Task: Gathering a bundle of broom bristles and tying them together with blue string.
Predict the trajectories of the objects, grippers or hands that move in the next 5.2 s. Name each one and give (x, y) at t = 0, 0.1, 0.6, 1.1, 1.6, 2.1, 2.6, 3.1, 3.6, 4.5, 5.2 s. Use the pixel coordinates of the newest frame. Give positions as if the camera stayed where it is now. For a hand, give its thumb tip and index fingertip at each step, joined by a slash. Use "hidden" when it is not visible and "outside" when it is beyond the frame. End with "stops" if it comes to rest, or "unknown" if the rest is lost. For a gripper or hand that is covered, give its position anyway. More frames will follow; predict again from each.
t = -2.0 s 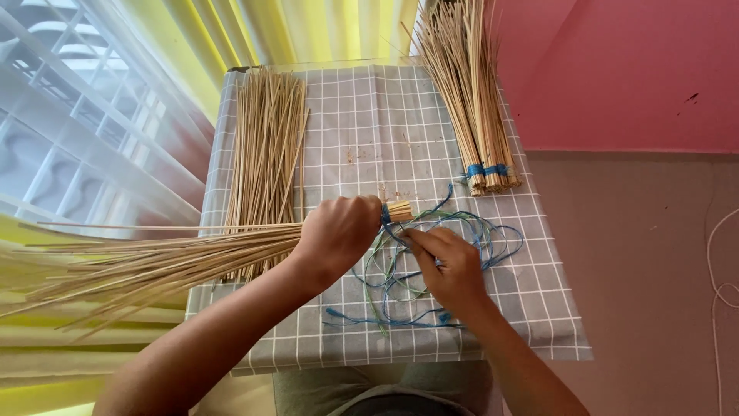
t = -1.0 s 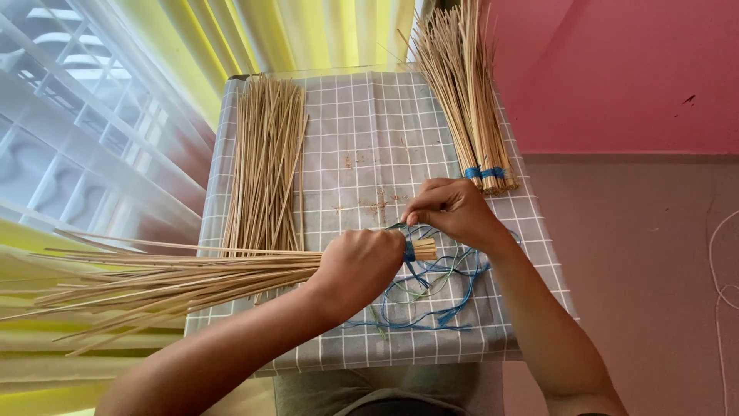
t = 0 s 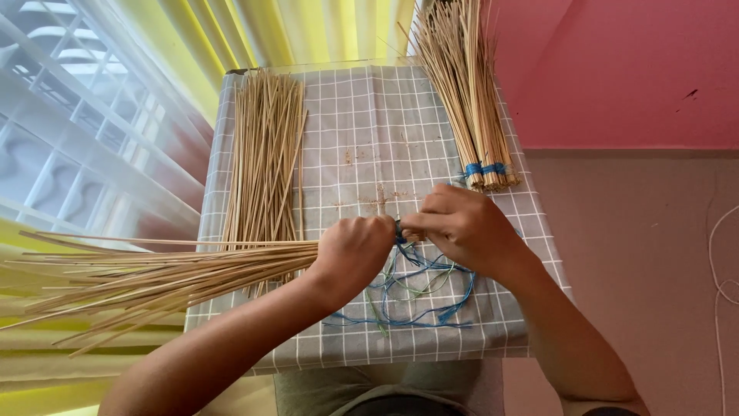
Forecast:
bundle of broom bristles: (231, 269) (231, 270) (232, 277) (222, 257) (234, 270) (222, 248) (226, 256) (233, 274) (213, 254) (226, 258) (225, 266)
blue tying string: (400, 233) (401, 235) (406, 242) (389, 219) (411, 241) (378, 191) (394, 220) (407, 241) (366, 196) (381, 209) (393, 231)
left hand: (371, 237)/(374, 244) (374, 239)/(375, 246) (381, 244)/(381, 250) (360, 220)/(361, 229) (381, 241)/(382, 248) (349, 198)/(352, 204) (366, 221)/(366, 228) (382, 243)/(380, 250) (339, 205)/(339, 208) (359, 214)/(358, 224) (364, 232)/(364, 243)
right hand: (415, 222)/(407, 225) (408, 219)/(404, 221) (402, 225)/(399, 225) (415, 230)/(409, 230) (409, 224)/(405, 218) (395, 230)/(396, 226) (412, 209)/(407, 213) (401, 222)/(398, 219) (407, 238)/(400, 229) (397, 226)/(391, 221) (413, 207)/(412, 208)

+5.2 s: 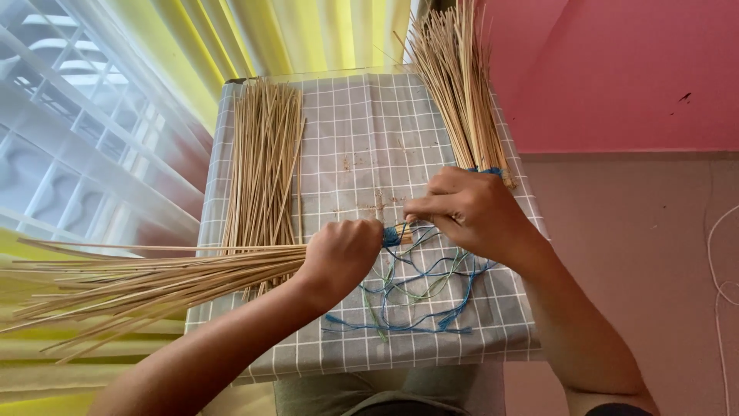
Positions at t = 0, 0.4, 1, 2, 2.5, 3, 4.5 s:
bundle of broom bristles: (225, 273) (227, 277) (226, 280) (228, 276) (231, 279) (230, 284) (232, 293)
blue tying string: (391, 236) (388, 231) (394, 236) (395, 240) (398, 240) (398, 246) (402, 250)
left hand: (363, 237)/(363, 248) (357, 233)/(359, 242) (388, 245)/(371, 246) (408, 255)/(371, 254) (414, 250)/(373, 255) (389, 258)/(375, 253) (393, 262)/(379, 259)
right hand: (411, 211)/(409, 212) (421, 208)/(415, 204) (399, 205)/(395, 202) (396, 208)/(393, 207) (397, 208)/(394, 206) (387, 218)/(384, 213) (407, 229)/(401, 226)

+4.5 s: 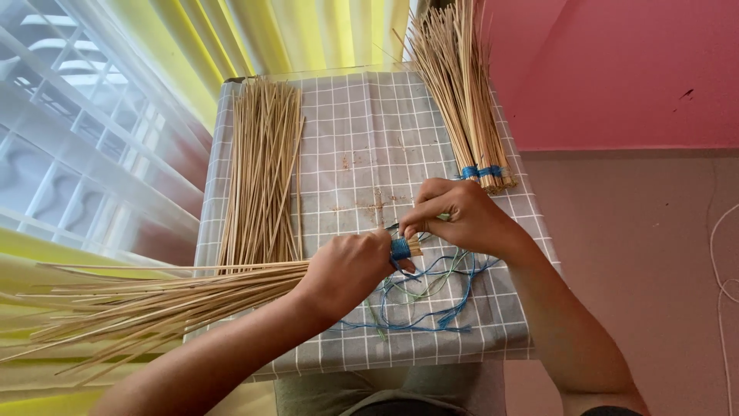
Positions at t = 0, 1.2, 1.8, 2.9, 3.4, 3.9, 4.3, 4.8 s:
bundle of broom bristles: (231, 291) (230, 301) (273, 304) (359, 321) (359, 323) (357, 324) (360, 325) (363, 321)
blue tying string: (401, 247) (401, 252) (385, 225) (397, 219) (395, 219) (395, 220) (391, 223) (391, 226)
left hand: (392, 259)/(378, 257) (389, 267)/(377, 263) (411, 233)/(382, 252) (376, 202)/(382, 248) (373, 201)/(381, 246) (372, 203)/(382, 250) (366, 200)/(389, 247) (383, 215)/(385, 263)
right hand: (406, 227)/(400, 223) (415, 227)/(408, 226) (401, 239)/(393, 238) (435, 211)/(419, 223) (414, 222)/(422, 208) (401, 231)/(401, 227) (390, 218)/(390, 218) (394, 218)/(397, 217)

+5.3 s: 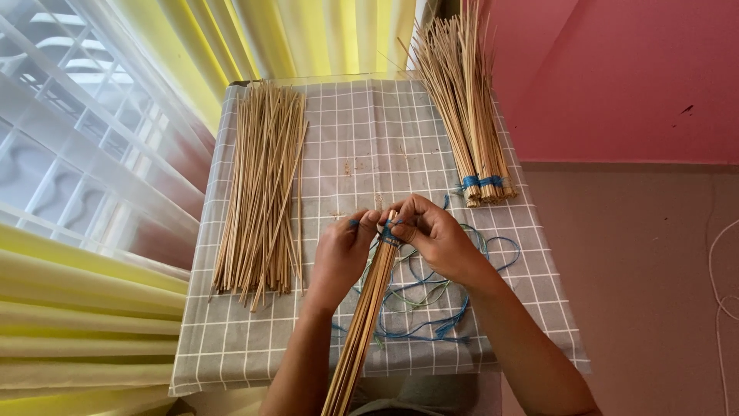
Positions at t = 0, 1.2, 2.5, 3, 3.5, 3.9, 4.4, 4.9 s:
blue tying string: (389, 233) (393, 238) (394, 237) (395, 237) (396, 239) (401, 239) stops
left hand: (372, 211)/(377, 236) (377, 233)/(377, 234) (381, 233)/(384, 226) (380, 245)/(383, 226) (386, 239)/(384, 239) (395, 246)/(392, 247) (396, 244)/(388, 238) (397, 242)/(406, 223)

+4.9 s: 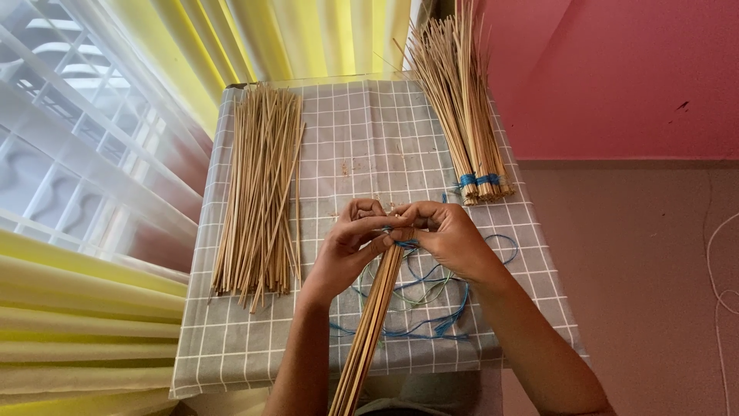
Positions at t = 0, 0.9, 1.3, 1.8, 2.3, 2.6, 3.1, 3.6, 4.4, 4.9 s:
left hand: (394, 238)/(403, 220) (387, 231)/(384, 233) (386, 234)/(380, 238) (385, 233)/(372, 239) (385, 234)/(376, 237) (389, 234)/(379, 239) (389, 238)/(379, 243) (384, 238)/(376, 243) (378, 233)/(374, 239) (385, 231)/(390, 202)
right hand: (390, 229)/(398, 228) (388, 232)/(398, 168) (387, 225)/(413, 158) (422, 200)/(416, 172) (404, 245)/(394, 231) (402, 233)/(398, 232) (404, 238)/(416, 250) (409, 241)/(392, 225) (399, 229)/(405, 236) (401, 230)/(405, 235)

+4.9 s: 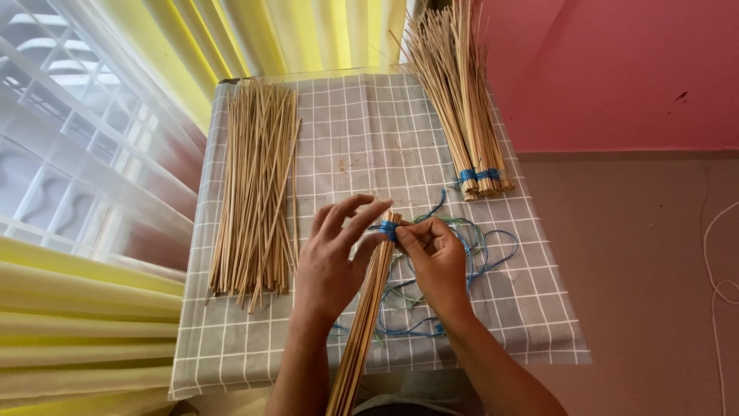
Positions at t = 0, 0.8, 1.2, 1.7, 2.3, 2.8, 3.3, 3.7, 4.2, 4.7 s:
blue tying string: (388, 231) (390, 231) (387, 230) (385, 234) (397, 235) (395, 239) (393, 238) (403, 241) stops
left hand: (384, 232)/(389, 202) (383, 226)/(374, 238) (371, 213)/(377, 228) (379, 221)/(385, 231) (388, 233)/(388, 235) (382, 233)/(384, 237) (383, 233)/(384, 238) (386, 227)/(389, 234) (390, 226)/(395, 235) (395, 227)/(397, 236)
right hand: (401, 230)/(404, 234) (402, 229)/(403, 233) (401, 242)/(396, 240) (388, 233)/(380, 234) (396, 213)/(394, 210) (393, 224)/(395, 223) (394, 234)/(400, 234) (398, 230)/(403, 235) (403, 230)/(403, 229) (400, 238)/(401, 230)

